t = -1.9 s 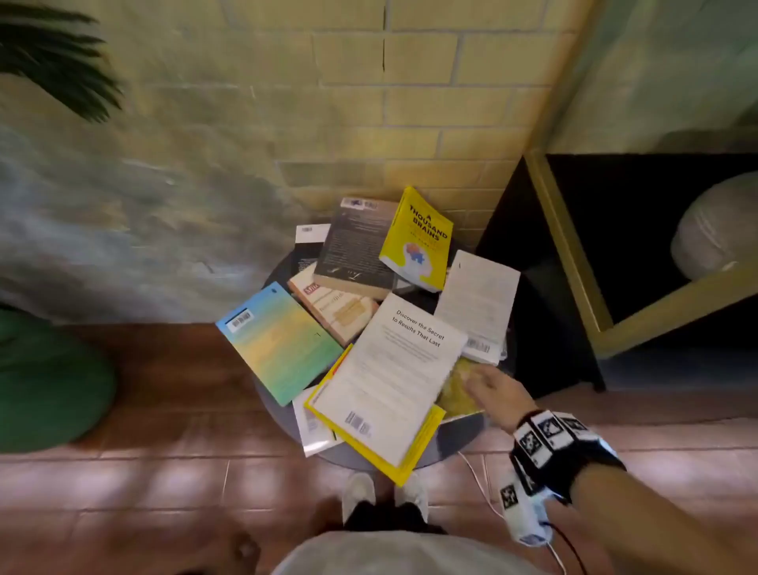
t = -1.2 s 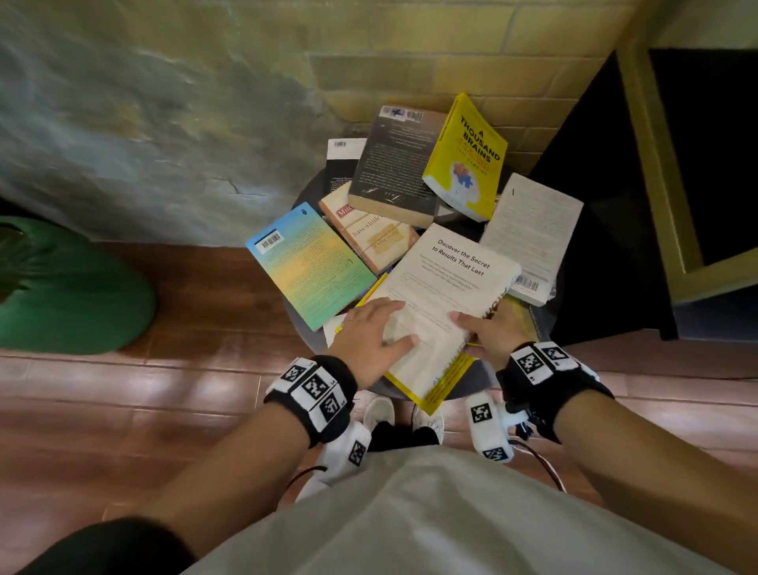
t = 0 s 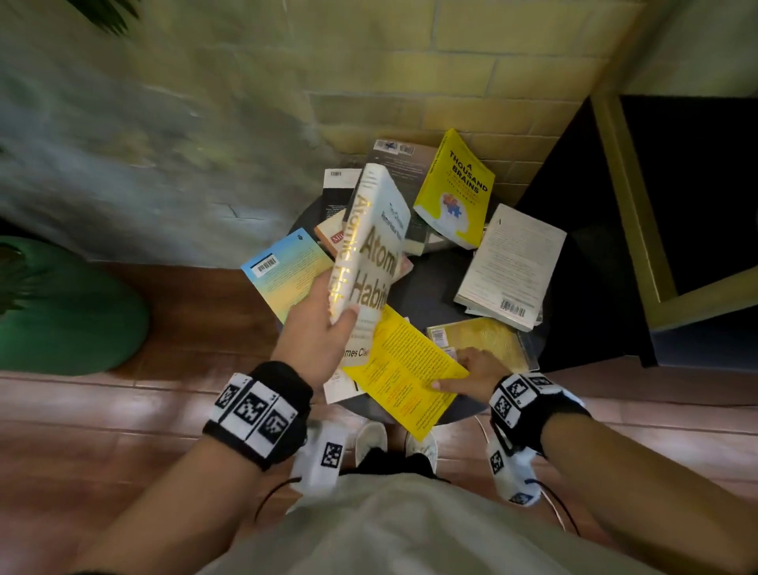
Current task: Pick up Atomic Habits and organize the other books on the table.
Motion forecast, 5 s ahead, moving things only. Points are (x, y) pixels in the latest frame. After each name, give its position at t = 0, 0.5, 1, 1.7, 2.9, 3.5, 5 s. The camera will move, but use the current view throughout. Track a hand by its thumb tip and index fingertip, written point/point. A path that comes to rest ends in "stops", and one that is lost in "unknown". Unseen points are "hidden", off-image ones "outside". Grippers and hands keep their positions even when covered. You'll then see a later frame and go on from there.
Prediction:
white Atomic Habits book: (371, 261) (319, 287) (328, 294) (249, 293) (337, 300) (293, 302) (333, 316)
yellow The Power of Habit book: (403, 370) (396, 369) (476, 260) (355, 231) (387, 279) stops
mustard yellow The Tempest book: (480, 341) (480, 341) (480, 341) (480, 341) (485, 359) (439, 272) (388, 204)
left hand: (353, 303)/(343, 268) (307, 322)/(295, 291) (316, 325)/(302, 293) (241, 316)/(224, 294) (319, 327)/(316, 304) (273, 329)/(273, 304) (304, 343)/(310, 319)
right hand: (426, 386)/(449, 371) (430, 377)/(447, 359) (520, 256)/(522, 236) (405, 235)/(397, 212) (486, 362)/(540, 366) (486, 267)/(485, 263) (493, 284)/(513, 290)

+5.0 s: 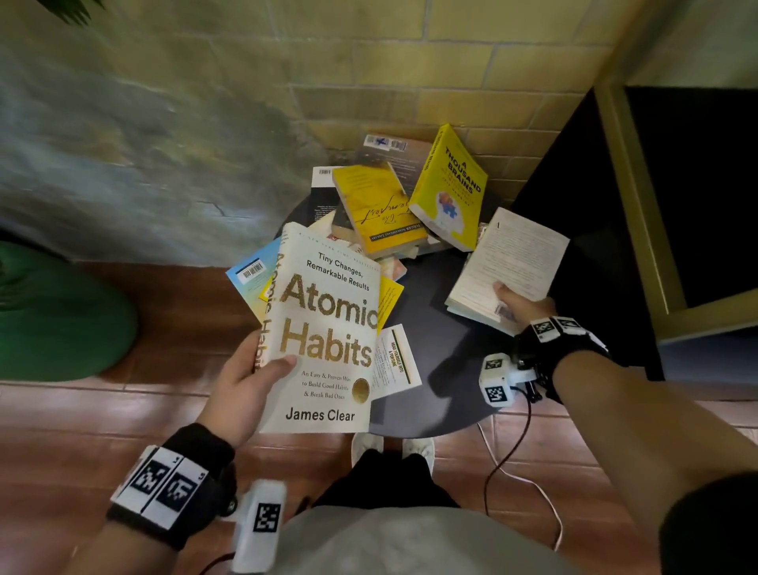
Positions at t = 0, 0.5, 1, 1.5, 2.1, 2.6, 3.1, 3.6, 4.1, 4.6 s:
white Atomic Habits book: (320, 330) (360, 340) (338, 353) (324, 342) (317, 344) (306, 347) stops
white The Black Swan book: (509, 268) (523, 275) (522, 204) (529, 218) (420, 171) (394, 188) (394, 162) stops
yellow A Thousand Brains book: (449, 187) (449, 187) (449, 187) (449, 187) (449, 187) (449, 187) (465, 176) (467, 168) (459, 140) (447, 146)
Think and Grow Rich book: hidden (492, 332) (485, 292) (526, 297) (396, 234) (372, 235) (381, 217) stops
left hand: (289, 360)/(295, 334) (335, 365)/(338, 339) (313, 376)/(318, 346) (304, 368)/(302, 339) (299, 371)/(292, 342) (280, 378)/(281, 342) (295, 382)/(284, 342) (300, 382)/(286, 344) (294, 376)/(286, 347) (289, 376)/(284, 347)
right hand: (490, 288)/(511, 294) (505, 285)/(513, 300) (506, 229)/(523, 222) (520, 247)/(563, 242) (424, 178)/(433, 200) (429, 194)/(444, 213) (460, 196)/(476, 204) (473, 231)/(454, 200) (462, 184)/(444, 189) (490, 156)/(447, 135)

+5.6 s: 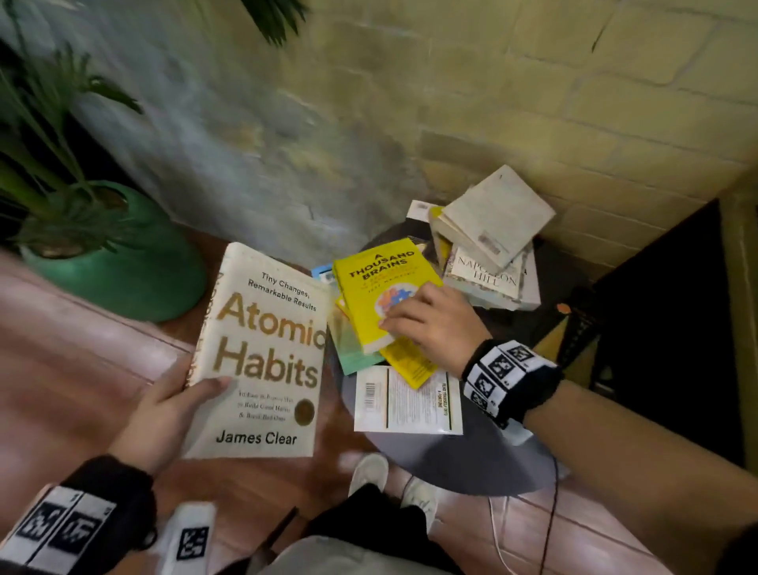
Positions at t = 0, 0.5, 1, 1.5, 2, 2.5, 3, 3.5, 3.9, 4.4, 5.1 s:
white Atomic Habits book: (261, 353) (321, 333) (336, 342) (338, 357) (327, 338) (275, 319) (330, 328) (451, 379) (485, 376) (482, 375) (550, 390)
white The Black Swan book: (495, 216) (495, 216) (495, 216) (525, 220) (526, 224) (394, 284) (408, 282) (401, 282) stops
yellow A Thousand Brains book: (386, 290) (410, 312) (416, 315) (360, 300) stops
black and gold Mastery book: (568, 334) (568, 334) (568, 334) (568, 334) (568, 334) (568, 334) (568, 334) (577, 345) (574, 343) (586, 341) (668, 311)
left hand: (226, 381)/(236, 356) (281, 356)/(294, 330) (295, 364)/(308, 339) (301, 378)/(310, 349) (287, 366)/(300, 336) (236, 347)/(248, 321) (288, 351)/(301, 326) (415, 400)/(420, 367) (451, 391)/(456, 359) (446, 389)/(451, 360) (512, 393)/(518, 363)
right hand: (396, 323)/(383, 322) (426, 377)/(397, 355) (429, 371)/(410, 330) (513, 257)/(530, 246) (530, 243)/(551, 221) (404, 326)/(416, 286) (428, 318)/(443, 282) (558, 364)/(622, 368) (554, 365)/(624, 347) (570, 355)/(591, 367) (641, 324)/(702, 316)

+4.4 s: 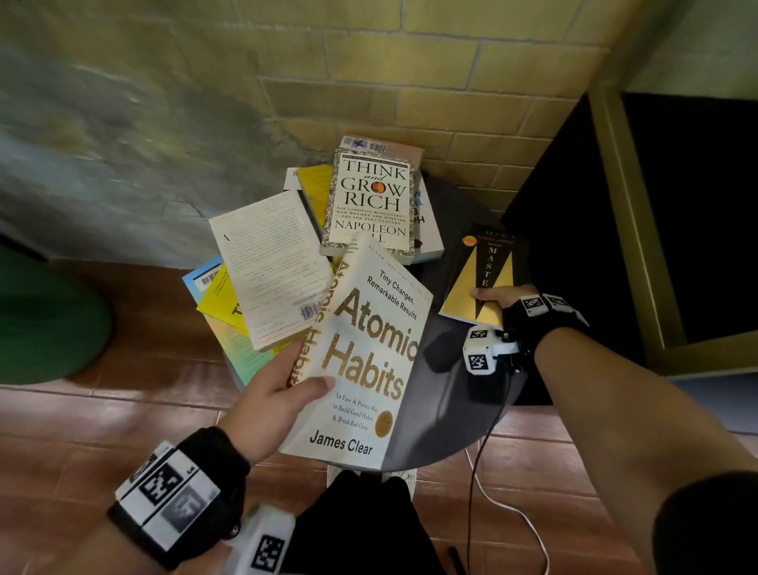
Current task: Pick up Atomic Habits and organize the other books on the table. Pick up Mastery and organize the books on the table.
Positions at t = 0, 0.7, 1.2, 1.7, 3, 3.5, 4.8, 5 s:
white Atomic Habits book: (361, 353) (452, 343) (464, 339) (452, 349) stops
black and gold Mastery book: (486, 277) (546, 224) (513, 239) (483, 220) (236, 217) (285, 202) (353, 214) (439, 195)
Think and Grow Rich book: (372, 200) (372, 200) (372, 200) (372, 200) (354, 229) (365, 279) (376, 294) (441, 264)
left hand: (336, 378)/(336, 343) (421, 356)/(420, 321) (439, 335)/(420, 304) (459, 248)/(450, 237) (269, 244)/(271, 241) (257, 232)/(260, 227) (352, 232)/(338, 217) (309, 232)/(278, 208)
right hand: (480, 295)/(505, 301) (530, 246)/(585, 221) (507, 263)/(547, 230) (494, 247)/(521, 221) (370, 251)/(371, 234) (350, 226)/(360, 222) (384, 225)/(407, 224) (449, 196)/(476, 199)

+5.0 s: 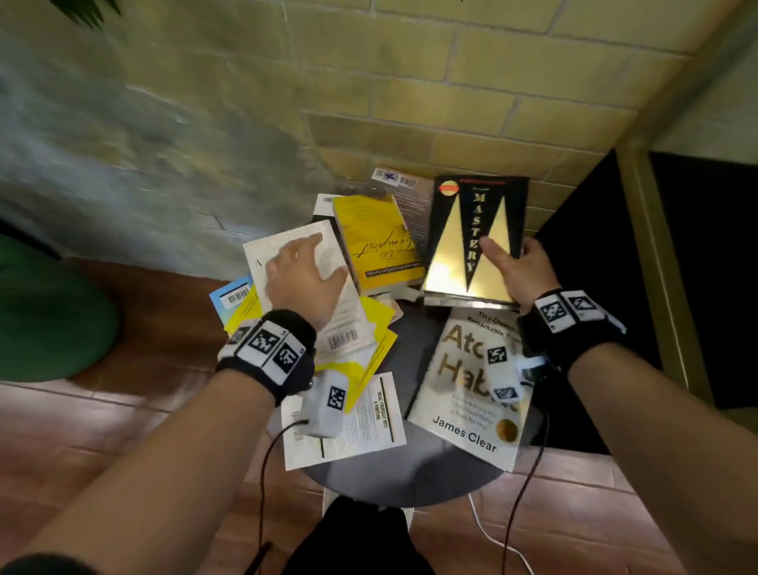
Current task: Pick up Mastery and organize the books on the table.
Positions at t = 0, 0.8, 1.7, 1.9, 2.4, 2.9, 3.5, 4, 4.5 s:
yellow The Power of Habit book: (374, 365) (374, 365) (374, 365) (374, 365) (374, 365) (374, 365) (374, 365) (374, 365) (361, 328)
white The Black Swan book: (310, 294) (310, 296) (309, 296) (316, 293) (373, 254) (386, 318) (414, 323) (338, 318) (305, 337)
yellow A Thousand Brains book: (355, 344) (355, 344) (355, 344) (355, 344) (355, 344) (355, 344) (355, 344) (355, 344) (234, 313)
black and gold Mastery book: (476, 239) (504, 256) stops
Think and Grow Rich book: (468, 302) (496, 298) stops
left hand: (343, 263)/(314, 236) (328, 291)/(295, 253) (286, 284)/(232, 248) (294, 280)/(278, 256) (249, 215)/(343, 237) (326, 335)/(368, 293) (361, 325)/(349, 293) (285, 326)/(296, 365) (294, 341)/(303, 359)
right hand: (481, 238)/(503, 241) (511, 255)/(531, 264) (342, 311)/(358, 311) (339, 317)/(347, 302) (418, 299)/(411, 265) (413, 338)/(438, 253) (435, 325)/(434, 309) (346, 314)/(352, 293) (328, 326)/(348, 298)

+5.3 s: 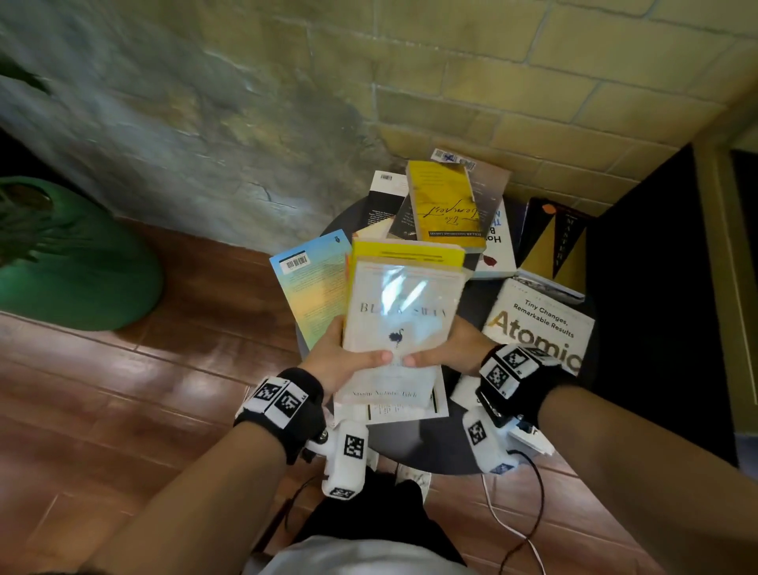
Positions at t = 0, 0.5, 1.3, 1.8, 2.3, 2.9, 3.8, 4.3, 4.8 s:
yellow The Power of Habit book: (409, 243) (483, 306) (454, 335) (450, 352) (422, 262) (327, 310) (430, 321) (420, 343) (445, 375)
white The Black Swan book: (399, 332) (436, 344) (425, 369) (424, 380) (404, 339) (419, 340) (439, 284) (451, 249) (426, 340)
yellow A Thousand Brains book: (406, 254) (468, 326) (453, 356) (454, 375) (428, 268) (372, 343) (376, 288) (379, 250) (445, 324)
left hand: (396, 355)/(368, 321) (426, 373)/(405, 323) (407, 406)/(390, 363) (413, 413)/(388, 361) (405, 355)/(372, 314) (275, 285)/(293, 296) (358, 323)/(390, 328) (405, 340)/(369, 301) (407, 390)/(379, 332)
right hand: (397, 364)/(406, 317) (440, 372)/(459, 326) (436, 403)/(450, 338) (437, 412)/(444, 352) (419, 342)/(428, 295) (426, 330)/(435, 311) (458, 297)/(451, 288) (428, 314)/(439, 293) (431, 386)/(444, 333)

